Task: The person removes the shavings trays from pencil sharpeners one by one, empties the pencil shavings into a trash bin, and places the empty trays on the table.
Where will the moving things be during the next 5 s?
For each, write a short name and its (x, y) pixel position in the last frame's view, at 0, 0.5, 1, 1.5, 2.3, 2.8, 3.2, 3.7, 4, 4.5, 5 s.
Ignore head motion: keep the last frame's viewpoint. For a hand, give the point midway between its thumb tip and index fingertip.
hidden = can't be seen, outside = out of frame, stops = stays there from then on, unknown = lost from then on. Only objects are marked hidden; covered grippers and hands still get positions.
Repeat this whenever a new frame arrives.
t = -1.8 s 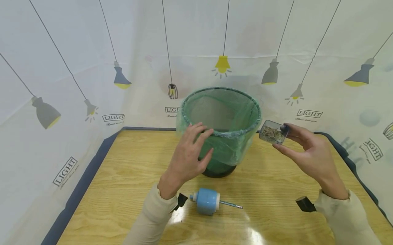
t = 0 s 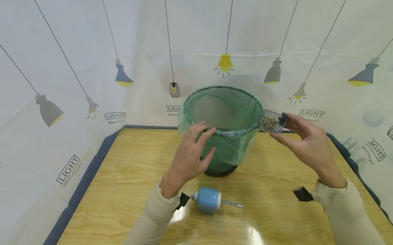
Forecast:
clear plastic shavings tray: (271, 122) (268, 118) (257, 114) (249, 111) (242, 108) (241, 107) stops
right hand: (273, 125) (269, 121) (261, 117) (251, 114) (245, 111) (245, 109) stops

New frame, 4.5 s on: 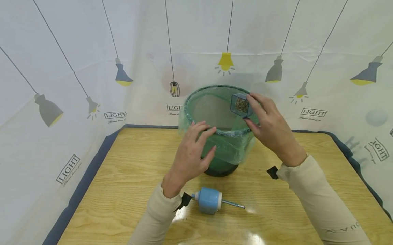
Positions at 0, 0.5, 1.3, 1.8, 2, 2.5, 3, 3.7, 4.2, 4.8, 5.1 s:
clear plastic shavings tray: (241, 105) (240, 105) (239, 105) (238, 104) (238, 104) (236, 104) (233, 106) (231, 107) (234, 105) (246, 103) (254, 108)
right hand: (244, 108) (244, 108) (243, 109) (241, 109) (241, 109) (241, 109) (238, 113) (236, 115) (240, 112) (248, 108) (257, 111)

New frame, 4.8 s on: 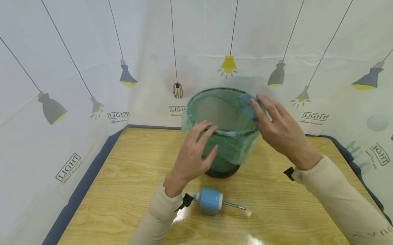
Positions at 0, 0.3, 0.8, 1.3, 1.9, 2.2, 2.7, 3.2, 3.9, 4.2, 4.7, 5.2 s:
clear plastic shavings tray: (249, 105) (257, 110) (273, 119) (280, 130) (282, 147) (277, 155) (271, 161) (264, 169) (259, 177) (258, 179) (256, 185) (254, 187)
right hand: (251, 110) (260, 113) (276, 123) (283, 134) (284, 149) (280, 156) (275, 164) (268, 170) (262, 176) (260, 179) (258, 183) (257, 185)

